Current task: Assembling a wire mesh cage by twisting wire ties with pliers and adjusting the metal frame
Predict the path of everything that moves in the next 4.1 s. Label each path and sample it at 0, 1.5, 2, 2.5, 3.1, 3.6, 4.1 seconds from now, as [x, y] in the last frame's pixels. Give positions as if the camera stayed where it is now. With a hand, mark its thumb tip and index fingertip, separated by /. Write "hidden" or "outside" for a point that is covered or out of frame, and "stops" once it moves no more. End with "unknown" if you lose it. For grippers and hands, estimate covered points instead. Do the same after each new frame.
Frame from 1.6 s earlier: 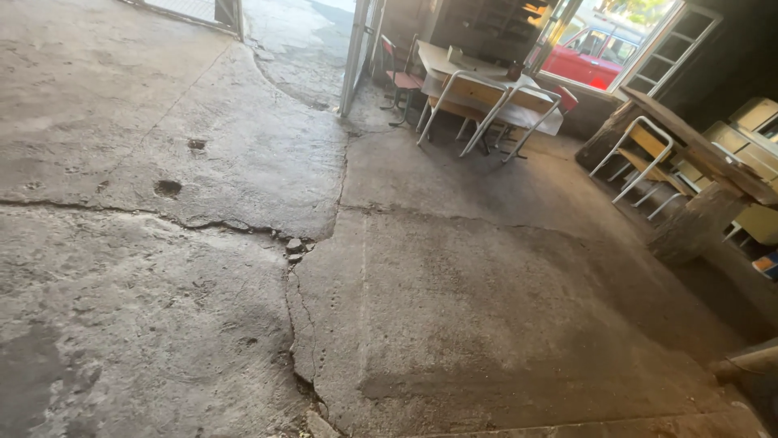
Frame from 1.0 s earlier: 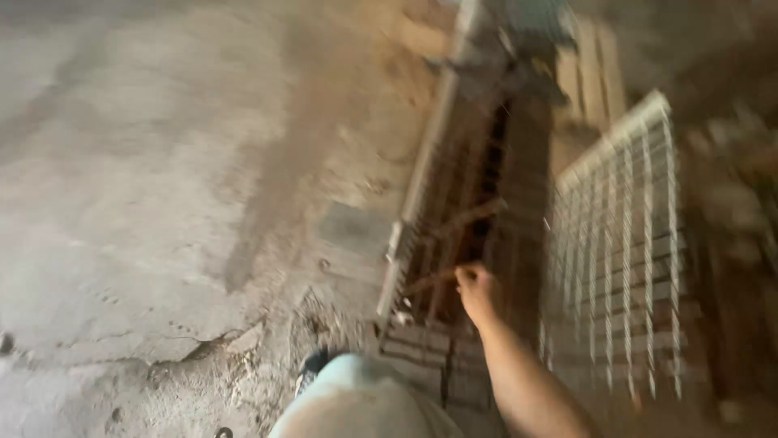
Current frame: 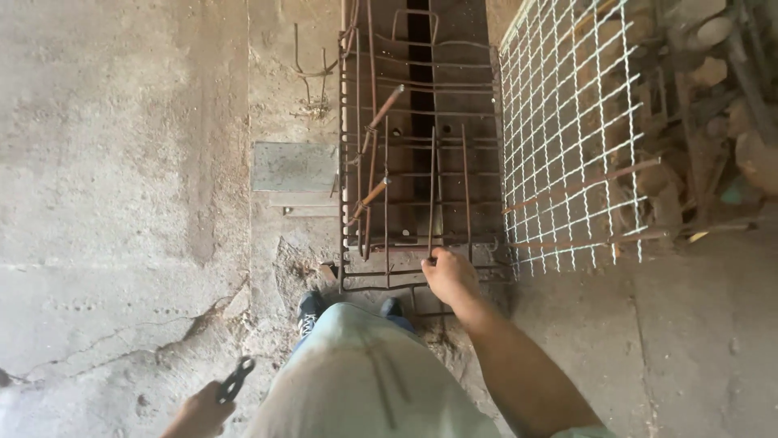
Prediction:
black end-cutting pliers: [233, 382] [235, 377] [237, 376] [239, 375] [241, 373] [275, 376] [268, 402]
left hand: [228, 406]/[226, 402] [229, 401]/[230, 399] [232, 400]/[232, 397] [234, 398]/[235, 395] [235, 396]/[237, 394] [271, 398]/[269, 395] [266, 422]/[257, 419]
right hand: [423, 261]/[434, 257] [425, 265]/[436, 258] [425, 267]/[432, 266] [424, 266]/[435, 259] [447, 267]/[446, 268] [445, 290]/[441, 288] [431, 241]/[438, 245]

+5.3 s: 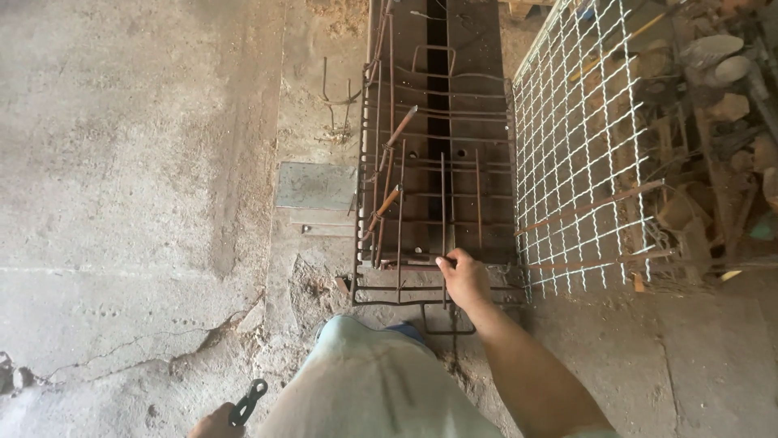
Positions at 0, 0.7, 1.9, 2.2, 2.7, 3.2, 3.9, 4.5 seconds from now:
black end-cutting pliers: [246, 404] [245, 418] [221, 390] [215, 407] [222, 405] [227, 399] [226, 397] [231, 402]
left hand: [237, 429]/[237, 421] outside/[236, 436] [208, 414]/[211, 410] [203, 431]/[208, 426] [212, 427]/[216, 426] [215, 421]/[219, 418] [213, 420]/[217, 417] [220, 423]/[223, 422]
right hand: [438, 259]/[446, 261] [437, 260]/[447, 259] [437, 309]/[448, 295] [437, 306]/[448, 296] [437, 305]/[449, 296] [438, 302]/[449, 293] stops

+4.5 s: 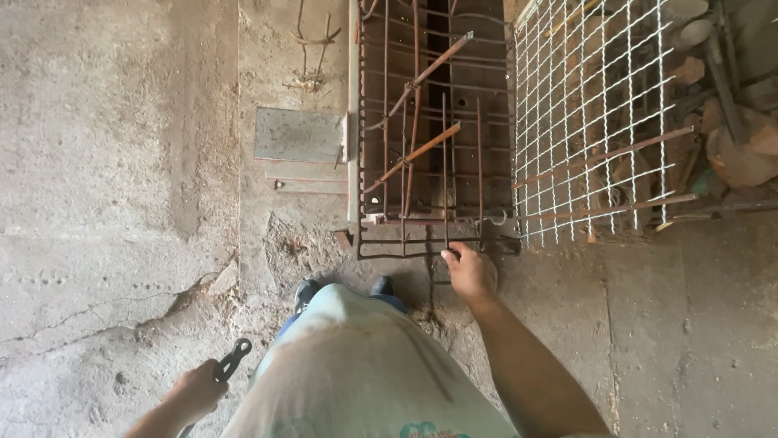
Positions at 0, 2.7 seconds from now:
black end-cutting pliers: [230, 363] [264, 353]
left hand: [221, 384]/[224, 383] [259, 374]/[257, 368]
right hand: [444, 251]/[451, 247] [477, 323]/[473, 317]

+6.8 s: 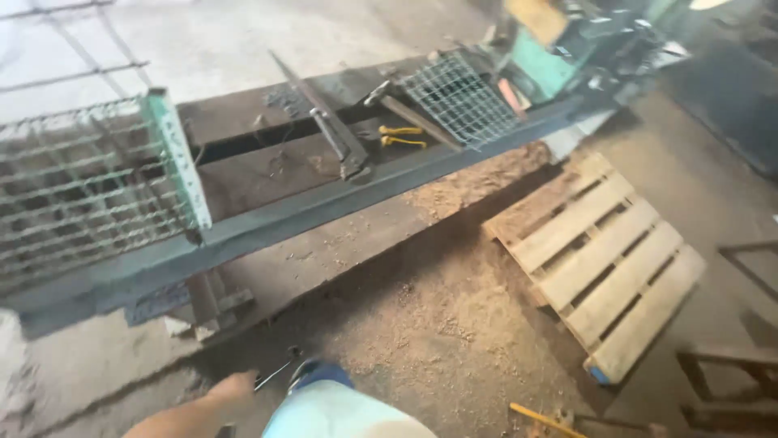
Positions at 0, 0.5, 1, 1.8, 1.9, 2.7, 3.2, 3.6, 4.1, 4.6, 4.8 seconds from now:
black end-cutting pliers: [274, 372] [314, 305] [267, 207] [239, 165] [242, 157] [242, 170] stops
longer piece of thin tie wire: hidden [281, 149] [281, 149] [281, 149] [281, 149] [281, 149] [295, 129] [354, 136] [369, 181] [357, 327] [322, 345]
left hand: [262, 393]/[261, 378] [294, 317]/[298, 299] [279, 217]/[258, 200] [264, 160]/[247, 148] [277, 153]/[264, 139] [328, 171]/[331, 170] [330, 120]/[330, 114] [349, 70]/[345, 70] [381, 102]/[375, 105] [360, 286]/[362, 289] [308, 366]/[309, 363]

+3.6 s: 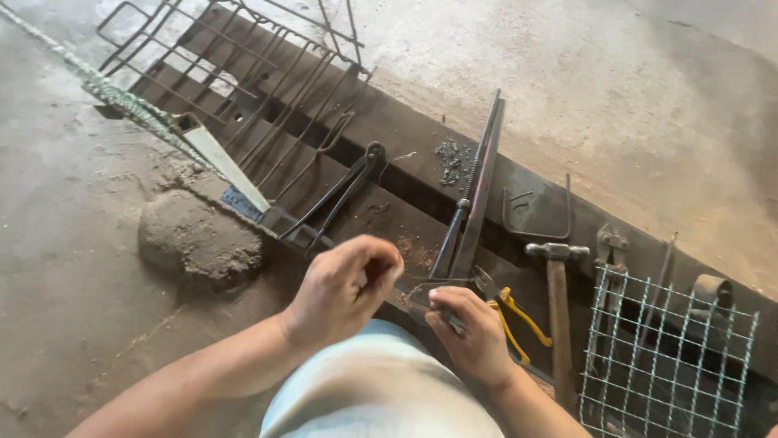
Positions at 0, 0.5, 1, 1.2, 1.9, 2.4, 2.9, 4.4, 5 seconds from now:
longer piece of thin tie wire: [422, 285] [362, 349] outside [166, 407] [144, 403] [172, 401] [206, 410] [355, 357] [363, 349]
left hand: [398, 270]/[394, 264] [275, 401]/[281, 386] outside outside outside outside outside [352, 366]/[347, 368] [356, 353]/[330, 371]
right hand: [429, 315]/[432, 297] [349, 364]/[355, 366] [160, 423]/[144, 417] outside/[95, 424] outside [102, 433]/outside [177, 435]/outside [379, 354]/[393, 353] [378, 343]/[402, 344]

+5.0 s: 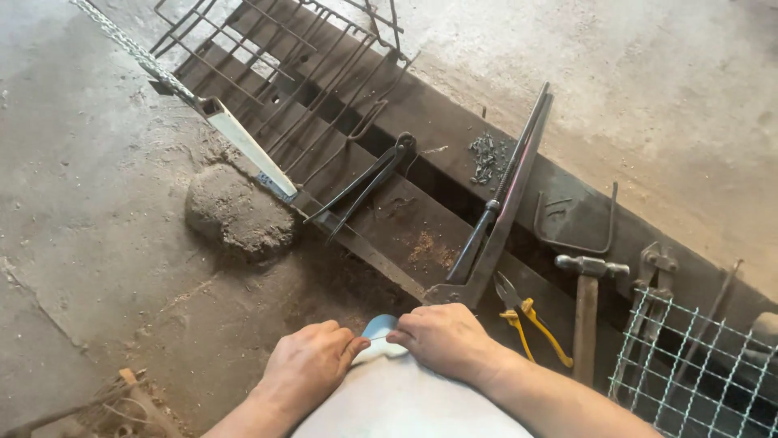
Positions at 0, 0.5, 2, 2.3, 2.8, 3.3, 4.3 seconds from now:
longer piece of thin tie wire: [377, 338] [381, 332] [452, 208] stops
short piece of rusty tie wire: [394, 207] [394, 207] [394, 207] [395, 204] [390, 229] [333, 349] outside
left hand: [366, 343]/[339, 356] [364, 337]/[344, 352] [409, 219]/[402, 211] [389, 214]/[387, 214] [385, 240]/[387, 249] [311, 377]/[313, 376] outside
right hand: [390, 335]/[414, 340] [392, 335]/[423, 338] [469, 349]/[468, 335] [464, 350]/[463, 334] [439, 339]/[438, 321] [294, 406]/[304, 386] outside

